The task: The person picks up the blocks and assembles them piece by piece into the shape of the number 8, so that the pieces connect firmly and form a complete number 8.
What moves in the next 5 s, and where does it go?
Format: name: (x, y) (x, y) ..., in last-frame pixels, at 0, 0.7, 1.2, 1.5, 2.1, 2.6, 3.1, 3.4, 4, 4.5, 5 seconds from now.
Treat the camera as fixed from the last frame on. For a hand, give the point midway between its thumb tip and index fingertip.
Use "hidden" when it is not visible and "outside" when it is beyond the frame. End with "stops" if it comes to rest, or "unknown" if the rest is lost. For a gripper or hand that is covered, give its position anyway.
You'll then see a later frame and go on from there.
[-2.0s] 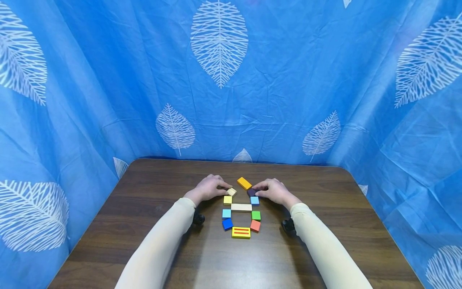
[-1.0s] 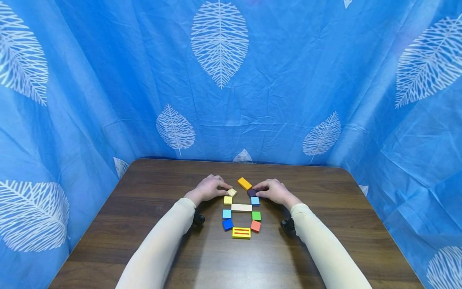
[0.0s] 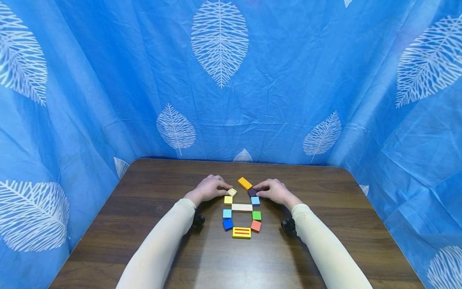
right hand: (257, 191) (257, 190) (256, 187) (255, 186) (254, 185) (251, 186) (249, 188) (249, 188) (249, 188) (249, 188) (250, 180)

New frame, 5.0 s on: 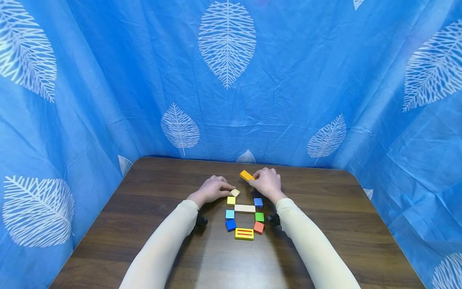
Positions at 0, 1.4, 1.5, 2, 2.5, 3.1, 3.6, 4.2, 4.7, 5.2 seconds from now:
orange rectangular block: (248, 177) (245, 185) stops
right hand: (253, 181) (252, 186) (252, 185) (252, 186) (251, 187) (251, 189) (249, 188) (248, 188) (254, 187) (260, 193)

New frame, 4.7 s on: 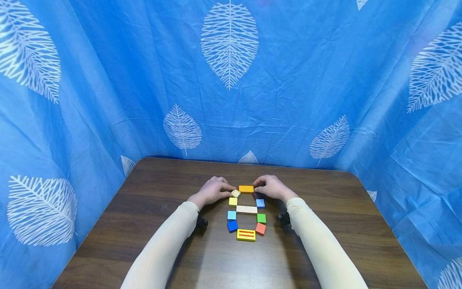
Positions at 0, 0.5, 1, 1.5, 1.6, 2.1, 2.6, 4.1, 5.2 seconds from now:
right hand: (256, 188) (262, 194) (262, 195) (262, 195) (262, 195) (263, 195) (263, 196) (266, 193) (268, 233)

